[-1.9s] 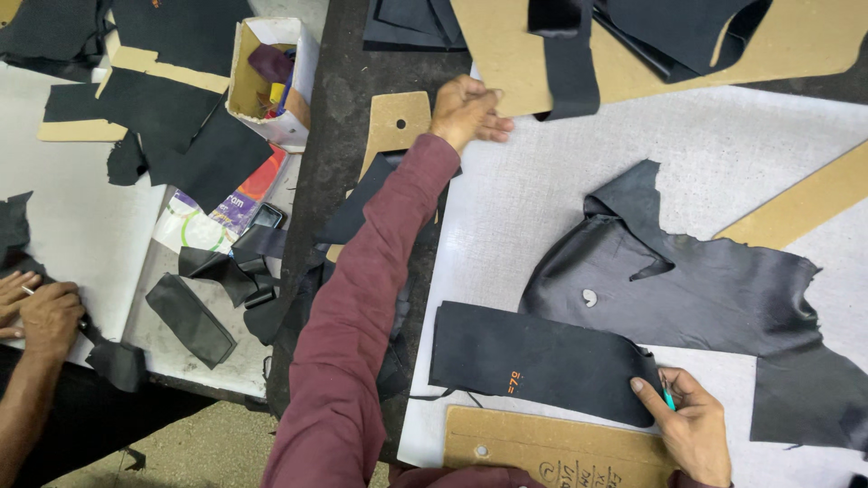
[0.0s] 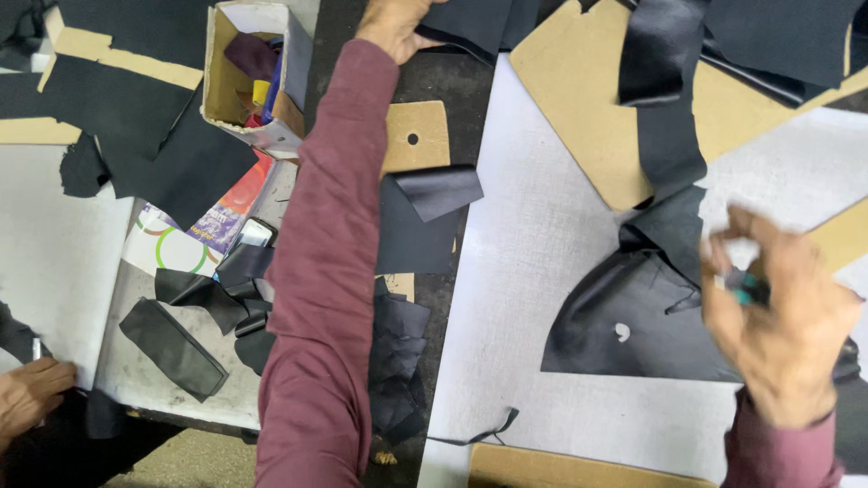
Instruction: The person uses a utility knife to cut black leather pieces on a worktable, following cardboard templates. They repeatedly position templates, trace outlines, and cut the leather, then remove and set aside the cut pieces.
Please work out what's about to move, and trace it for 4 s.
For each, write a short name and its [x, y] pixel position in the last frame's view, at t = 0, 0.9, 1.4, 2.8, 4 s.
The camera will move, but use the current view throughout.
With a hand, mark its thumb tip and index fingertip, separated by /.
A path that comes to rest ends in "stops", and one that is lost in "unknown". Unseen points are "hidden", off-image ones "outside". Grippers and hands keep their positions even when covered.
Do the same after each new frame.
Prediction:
teal utility knife: [743, 287] outside outside hidden outside
long rectangular cardboard template with writing: [583, 470] [564, 465] [568, 425] outside outside
left hand: outside outside/[568, 442] [541, 470]/[541, 453] outside outside
right hand: [723, 259]/[745, 233] outside outside outside outside

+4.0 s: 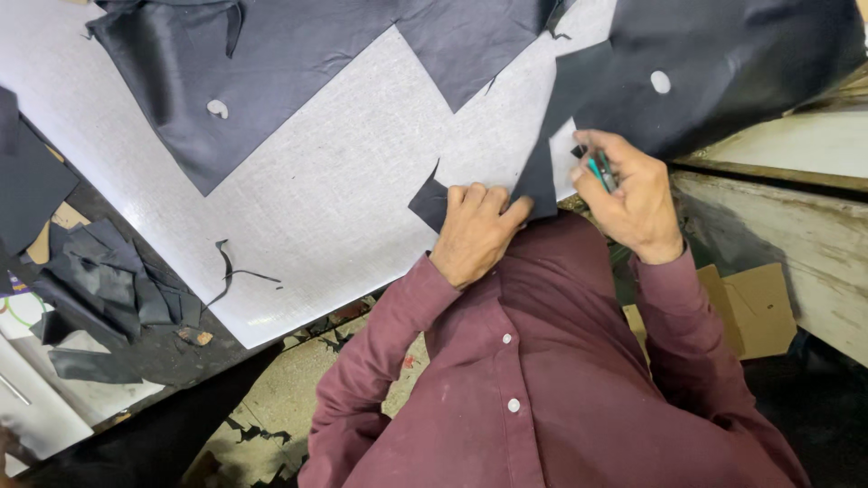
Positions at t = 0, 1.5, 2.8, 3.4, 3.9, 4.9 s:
teal utility knife: [598, 168] [442, 158] hidden [490, 42] [529, 63] [615, 109]
ragged black leather hide with crescent hole: [292, 61] [292, 61] [333, 36] [328, 144] [310, 80] [371, 165]
black leather hide with oval hole: [705, 75] [576, 146] outside hidden hidden hidden
left hand: [521, 219]/[529, 193] [371, 137]/[358, 151] [214, 137]/[200, 158] [234, 239]/[195, 217] [120, 186]/[62, 152] [528, 174]/[461, 84]
right hand: [579, 169]/[580, 136] [447, 176]/[449, 158] outside [464, 64]/[484, 36] outside [582, 104]/[605, 79]

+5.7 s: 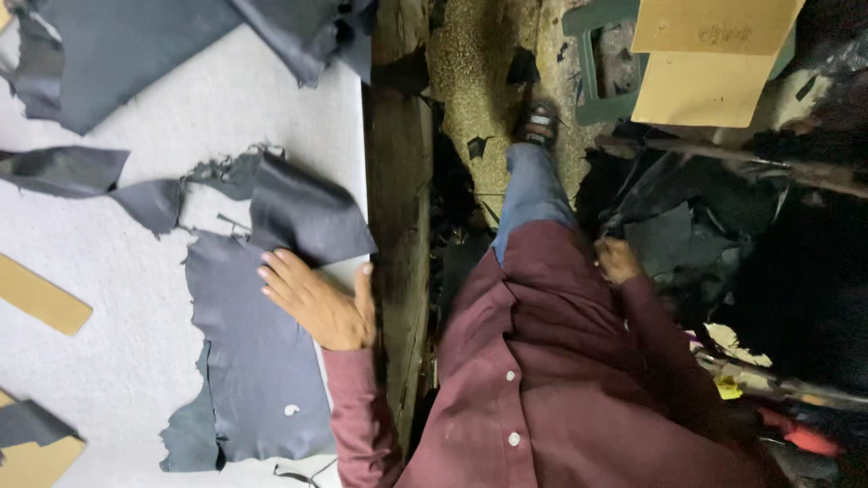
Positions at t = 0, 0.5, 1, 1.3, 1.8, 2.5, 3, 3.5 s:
teal utility knife: [551, 117] [598, 64] outside outside outside outside hidden hidden
ragged black leather hide with crescent hole: [251, 319] hidden hidden hidden hidden [263, 341] stops
left hand: [372, 257]/[283, 246] [521, 176]/[478, 142] [480, 99]/[458, 91] [483, 91]/[461, 83] [519, 133]/[491, 107] [277, 309]/[243, 340] [286, 293]/[250, 350] [287, 292]/[248, 351]
right hand: [587, 227]/[585, 239] [584, 64]/[592, 58] outside outside outside outside outside unknown

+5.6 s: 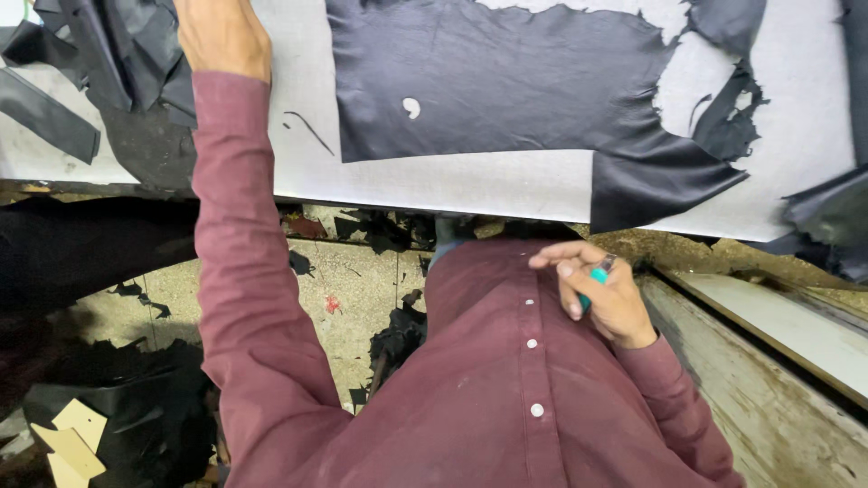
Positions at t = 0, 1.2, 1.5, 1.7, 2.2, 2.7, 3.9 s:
teal utility knife: [594, 282] [560, 328] [582, 329] [611, 309] [606, 325] [589, 309] [852, 231]
black leather hide with oval hole: [834, 217] [834, 217] [834, 217] [834, 217] [834, 217] hidden outside
right hand: [565, 265]/[549, 254] [553, 303]/[546, 315] [572, 303]/[567, 313] [599, 290]/[588, 294] [586, 310]/[590, 299] [573, 289]/[570, 283] [846, 193]/outside

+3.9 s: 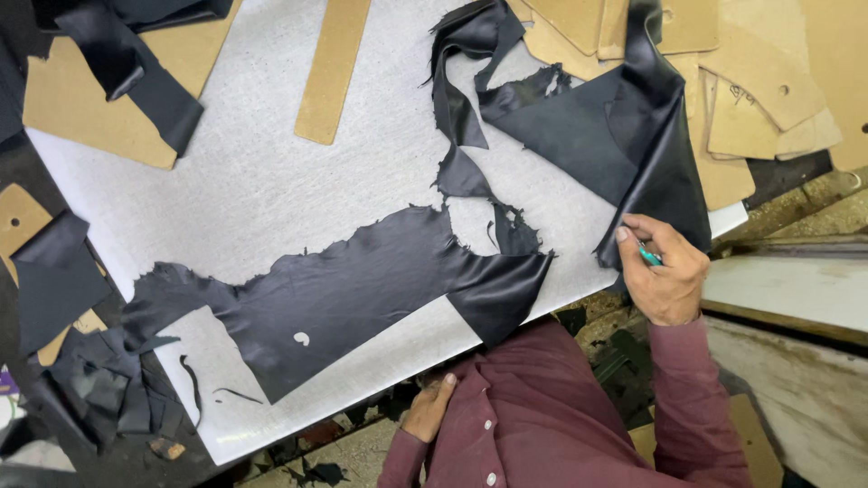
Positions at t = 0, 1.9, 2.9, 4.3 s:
teal utility knife: [646, 253] hidden [481, 311] [542, 262]
black leather hide with oval hole: [631, 149] [506, 265] stops
rounded cardboard template with hole: [678, 24] hidden [380, 281] [361, 296]
left hand: [451, 378]/[458, 383] [519, 334]/[491, 299] [388, 335]/[367, 323] [411, 322]/[374, 306]

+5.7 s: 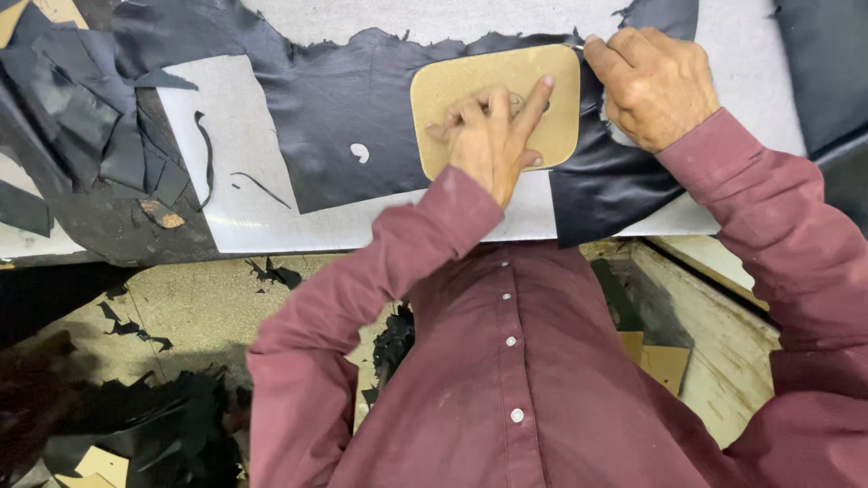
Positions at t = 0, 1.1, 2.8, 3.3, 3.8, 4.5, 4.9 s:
teal utility knife: [580, 47] [557, 221] [457, 202] [446, 193] [639, 183] [679, 66] [807, 77]
rounded cardboard template with hole: [496, 111] [525, 111] hidden hidden [501, 138] [493, 122] [493, 110]
left hand: [536, 156]/[539, 74] [552, 106]/[577, 73] unknown
right hand: [614, 76]/[595, 45] [551, 214]/[566, 196] [464, 213]/[464, 200] [468, 218]/[450, 189] [557, 199]/[536, 176] [621, 146]/[589, 139] [672, 125]/[658, 112]

